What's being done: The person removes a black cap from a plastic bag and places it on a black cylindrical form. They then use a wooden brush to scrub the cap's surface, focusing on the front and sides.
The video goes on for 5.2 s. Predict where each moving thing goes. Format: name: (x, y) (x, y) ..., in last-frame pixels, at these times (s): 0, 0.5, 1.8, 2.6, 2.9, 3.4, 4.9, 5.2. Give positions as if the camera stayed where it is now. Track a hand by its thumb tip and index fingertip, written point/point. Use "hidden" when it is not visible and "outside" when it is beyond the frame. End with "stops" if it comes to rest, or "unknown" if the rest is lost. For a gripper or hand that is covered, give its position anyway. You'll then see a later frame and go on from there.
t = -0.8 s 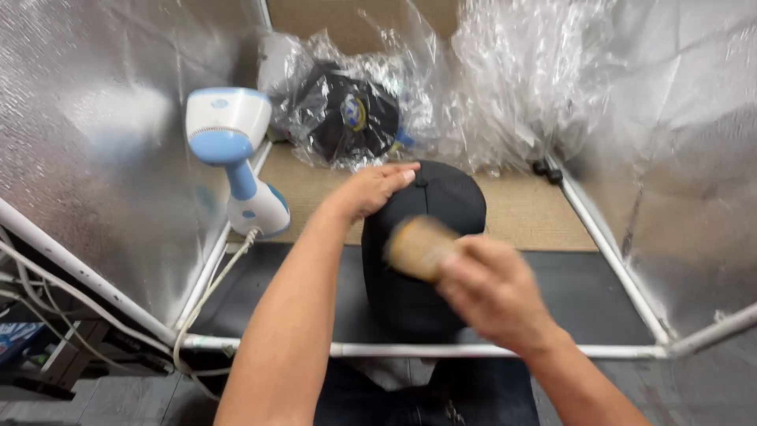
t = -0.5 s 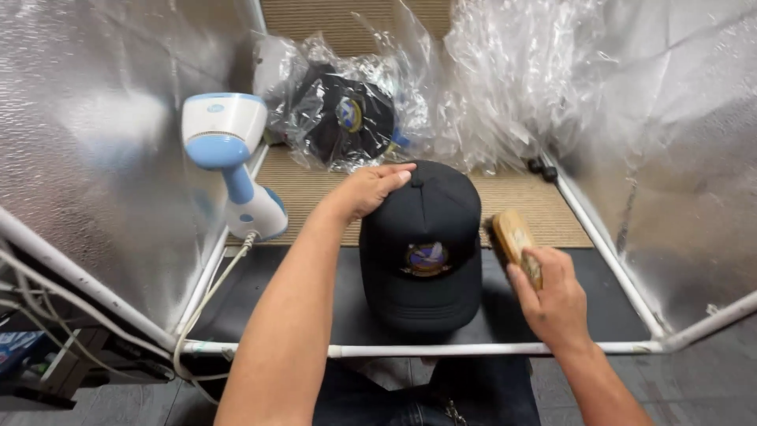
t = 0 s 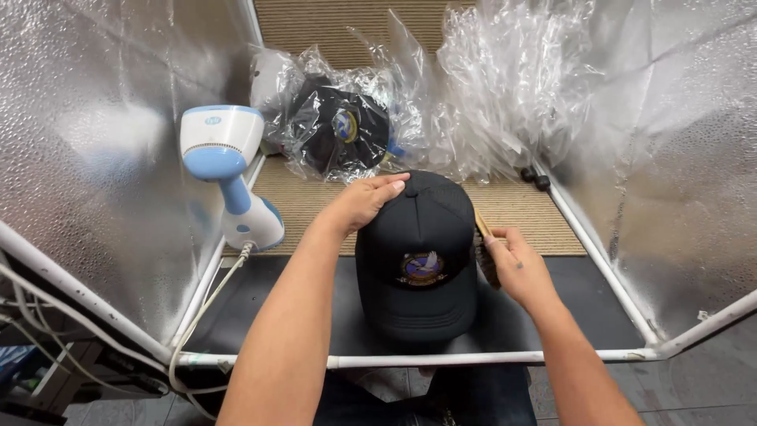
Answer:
wooden brush: (486, 246) (454, 199) (415, 163) (373, 163) (381, 169) (351, 202) (381, 287) (378, 297)
left hand: (406, 185)/(409, 176) (404, 185)/(401, 172) (404, 173)/(409, 153) (373, 167)/(371, 156) (382, 173)/(383, 166) (353, 217)/(344, 197) (357, 276)/(363, 268) (354, 280)/(366, 272)
right hand: (483, 238)/(486, 234) (466, 215)/(468, 194) (441, 172)/(468, 156) (411, 245)/(432, 215) (411, 247)/(431, 219) (410, 248)/(432, 219) (421, 243)/(434, 224) (420, 242)/(433, 223)

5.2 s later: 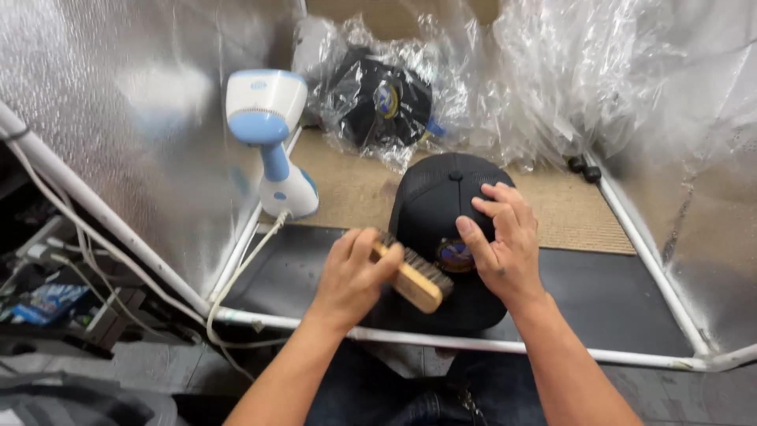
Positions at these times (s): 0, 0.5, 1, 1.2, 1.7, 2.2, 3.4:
wooden brush: (409, 275) (356, 230) (460, 203) (401, 183) (377, 212) (487, 227) (532, 246)
black cap with embroidered logo: (452, 243) (452, 243) (452, 243) (452, 243) (452, 243) (452, 243) (436, 228)
left hand: (386, 256)/(399, 248) (343, 246)/(341, 216) (458, 243)/(448, 193) (408, 206)/(385, 175) (378, 231)/(366, 220) (484, 263)/(477, 215) (399, 186)/(387, 150)
right hand: (460, 223)/(475, 204) (464, 221)/(474, 202) (482, 213)/(476, 206) (485, 217)/(476, 204) (478, 217)/(474, 199) (493, 266)/(477, 218) (539, 247)/(554, 225)

